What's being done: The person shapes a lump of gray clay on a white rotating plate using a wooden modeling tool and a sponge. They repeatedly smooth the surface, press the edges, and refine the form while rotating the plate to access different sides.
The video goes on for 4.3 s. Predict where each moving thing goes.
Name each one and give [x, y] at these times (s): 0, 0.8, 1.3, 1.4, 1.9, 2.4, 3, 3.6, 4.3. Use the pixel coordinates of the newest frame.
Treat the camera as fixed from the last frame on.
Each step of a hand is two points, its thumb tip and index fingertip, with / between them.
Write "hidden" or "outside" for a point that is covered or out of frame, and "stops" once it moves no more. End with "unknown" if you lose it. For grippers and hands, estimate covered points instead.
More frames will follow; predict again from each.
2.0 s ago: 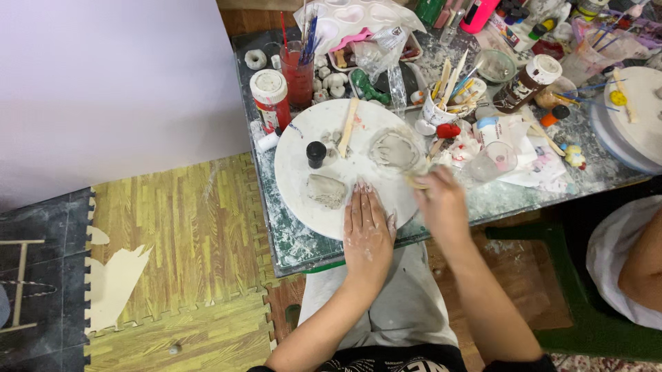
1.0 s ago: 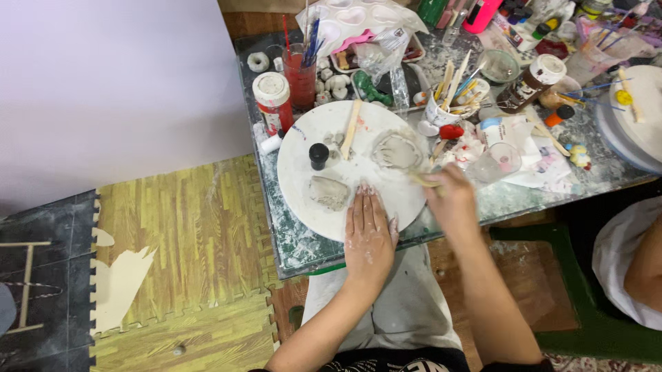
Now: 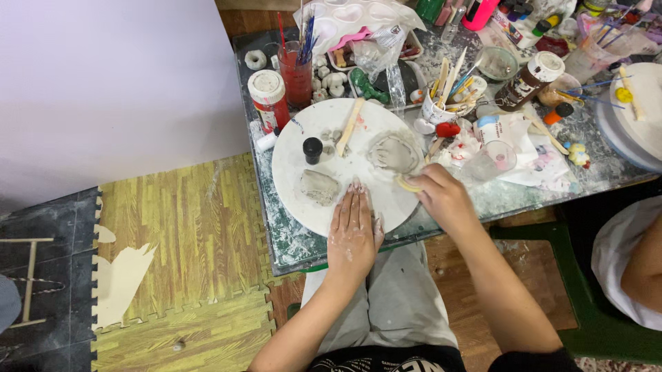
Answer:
yellow sponge: [409, 185] [471, 202] [425, 149] [416, 137] [417, 159] stops
wooden modeling tool: [350, 127] [350, 127] [350, 127] [350, 127] [387, 156] [423, 164] [428, 192] [427, 202] [372, 180]
shallow gray clay dish: [393, 153] [390, 176] [377, 198] [377, 199] [359, 211] stops
left hand: [378, 221]/[360, 190] [337, 213]/[343, 188] [361, 213]/[347, 180] [360, 211]/[344, 179] [348, 196]/[340, 166] [378, 217]/[379, 171] [345, 191]/[338, 173] [332, 204]/[324, 175] [320, 208]/[313, 176]
right hand: [407, 191]/[405, 182] [452, 200]/[455, 187] [421, 149]/[428, 123] [409, 141]/[413, 113] [404, 166]/[404, 154] [435, 178]/[430, 163] [438, 199]/[430, 191] [412, 191]/[409, 182] [361, 185]/[351, 180]

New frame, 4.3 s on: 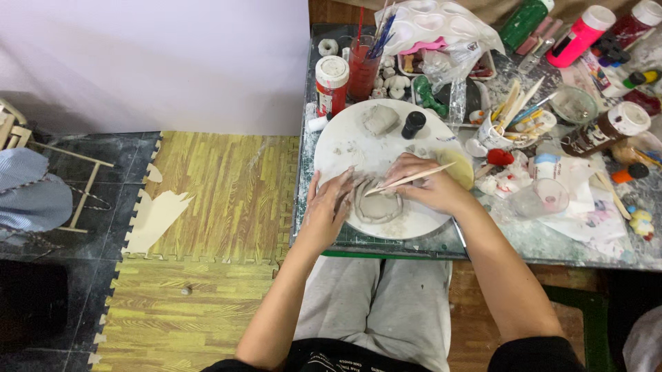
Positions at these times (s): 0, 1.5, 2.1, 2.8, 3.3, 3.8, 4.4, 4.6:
wooden modeling tool: [410, 179] [411, 165] [406, 175] [409, 167] [418, 173] [414, 182] [412, 181] [416, 166]
left hand: [349, 202]/[351, 169] [357, 220]/[340, 179] [355, 220]/[344, 176] [368, 220]/[354, 177] [371, 219]/[348, 171] [374, 219]/[352, 173] [373, 215]/[350, 171] [369, 215]/[347, 171]
right hand: [395, 191]/[386, 183] [388, 182]/[386, 175] [385, 183]/[383, 178] [381, 189]/[381, 181] [383, 185]/[382, 179] [381, 190]/[380, 184] [381, 190]/[378, 183] [387, 180]/[392, 171]

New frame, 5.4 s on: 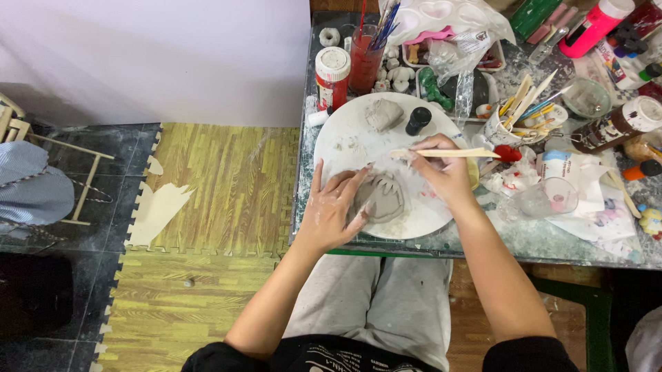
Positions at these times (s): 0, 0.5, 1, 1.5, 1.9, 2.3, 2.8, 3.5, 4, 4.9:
yellow sponge: [472, 174] [472, 174] [472, 174] [472, 174] [472, 174] [472, 174] [472, 174] [472, 174] [472, 174] [446, 131]
wooden modeling tool: [445, 153] [439, 158] [433, 170] [434, 207] [432, 201] [432, 211] [439, 212] [442, 202] [473, 219] [387, 155]
shallow gray clay dish: [380, 198] [380, 198] [380, 198] [396, 201] [406, 211] stops
left hand: [369, 207]/[365, 165] [374, 213]/[347, 167] [369, 222]/[346, 179] [388, 247]/[363, 205] [411, 252]/[368, 206] [414, 249]/[371, 205] [411, 248]/[369, 204] [399, 247]/[357, 207] [366, 225]/[351, 193] [367, 217]/[375, 185]
right hand: [408, 156]/[411, 147] [397, 158]/[402, 158] [395, 171]/[406, 176] [401, 203]/[407, 205] [401, 199]/[406, 202] [403, 204]/[411, 202] [408, 207]/[411, 203] [409, 196]/[414, 198] [452, 215]/[455, 207] [444, 129]/[450, 107]

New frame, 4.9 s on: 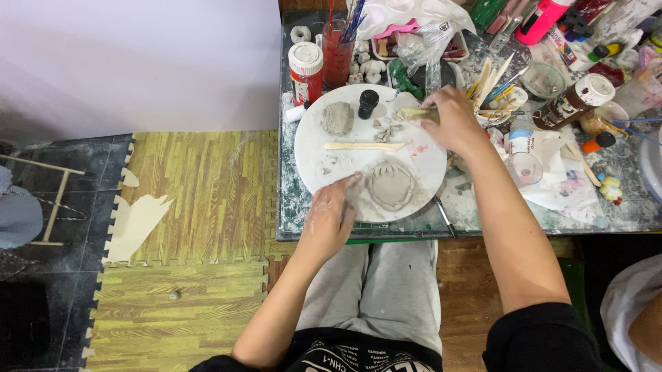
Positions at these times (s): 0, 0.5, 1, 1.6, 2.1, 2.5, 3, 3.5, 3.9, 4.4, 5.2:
yellow sponge: [418, 114] [406, 198] [407, 216] [409, 212] [428, 210] [444, 215] hidden hidden hidden hidden hidden
wooden modeling tool: [364, 147] [364, 147] [364, 147] [364, 147] [364, 147] [364, 147] [364, 147] [366, 122] [425, 178] [399, 179] [378, 142]
shallow gray clay dish: [390, 185] [390, 185] [390, 185] [390, 185] [390, 185] [390, 185] [380, 187] [369, 185] [369, 185] [369, 185] [357, 181]
left hand: [351, 209]/[356, 176] [366, 222]/[361, 181] [384, 225]/[370, 185] [383, 222]/[370, 181] [376, 218]/[365, 182] [373, 218]/[361, 180] [343, 205]/[342, 176] [343, 219]/[335, 191] [351, 217]/[338, 188] [352, 214]/[331, 186] [335, 197]/[307, 162]
right hand: [417, 119]/[421, 98] [420, 210]/[407, 187] [413, 223]/[398, 205] [414, 223]/[404, 201] [432, 219]/[423, 200] [447, 215]/[440, 203] [403, 141]/[400, 121] [375, 139]/[378, 122] [420, 189]/[420, 154] [380, 175]/[388, 176] [362, 154]/[364, 150]

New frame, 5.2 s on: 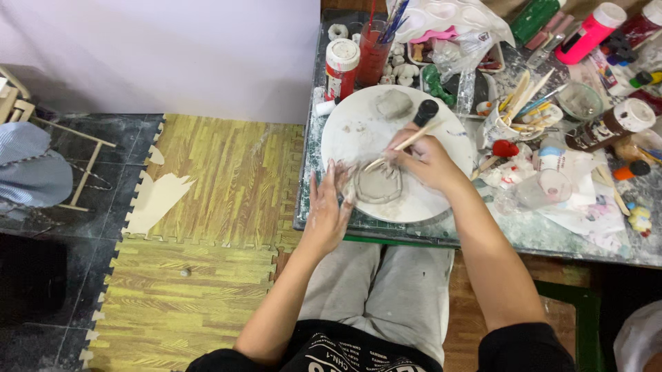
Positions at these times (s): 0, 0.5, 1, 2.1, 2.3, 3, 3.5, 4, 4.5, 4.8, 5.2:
wooden modeling tool: [403, 145] [396, 143] [391, 148] [390, 151] [396, 142] [373, 139] [380, 137] [377, 140] [374, 140] [377, 132] [378, 134]
shallow gray clay dish: [378, 181] [372, 181] [372, 181] [372, 181] [368, 176] [360, 167] stops
left hand: [353, 195]/[330, 157] [347, 189]/[323, 151] [348, 186]/[321, 148] [349, 182]/[325, 147] [347, 188]/[324, 156] [341, 184]/[316, 143] [342, 179]/[306, 144] [343, 178]/[303, 142] [352, 179]/[297, 143] stops
right hand: [385, 156]/[387, 152] [374, 156]/[376, 151] [372, 158]/[373, 153] [372, 156]/[372, 151] [376, 145]/[378, 141] [360, 146]/[359, 146] [361, 143]/[360, 140] [357, 150]/[356, 144] [354, 145]/[353, 140] [359, 136]/[360, 129] [358, 137]/[360, 132]

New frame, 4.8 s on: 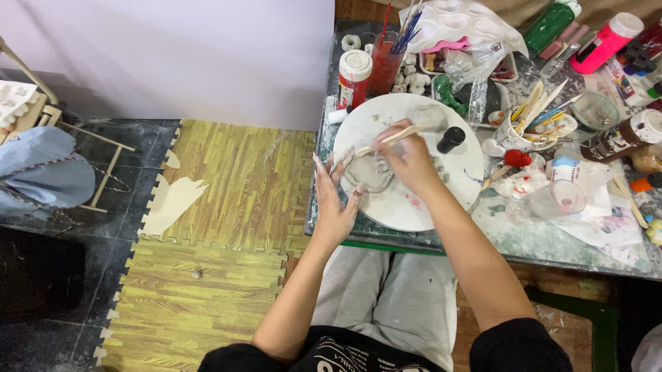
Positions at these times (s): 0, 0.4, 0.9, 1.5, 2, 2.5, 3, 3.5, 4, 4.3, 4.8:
wooden modeling tool: [388, 141] [389, 142] [399, 139] [397, 141] [390, 143] [394, 145] [391, 149] [472, 143] [452, 153] [451, 151] [459, 151]
shallow gray clay dish: [369, 172] [369, 172] [369, 172] [369, 172] [369, 172] [369, 172] [369, 172] [382, 183] [395, 192] stops
left hand: [366, 184]/[313, 149] [366, 185]/[314, 149] [362, 173]/[332, 132] [350, 181]/[326, 136] [363, 176]/[331, 138] [367, 179]/[331, 140] [368, 179]/[332, 144] [373, 202]/[351, 168] [378, 208]/[371, 173] [384, 215]/[379, 175] [380, 222]/[359, 181]
right hand: [371, 144]/[372, 137] [369, 145]/[371, 140] [376, 136]/[384, 130] [376, 138]/[387, 133] [371, 138]/[384, 133] [371, 140]/[384, 134] [374, 140]/[384, 135] [461, 133]/[463, 131] [443, 146]/[437, 151] [444, 143]/[437, 146] [453, 138]/[449, 140]

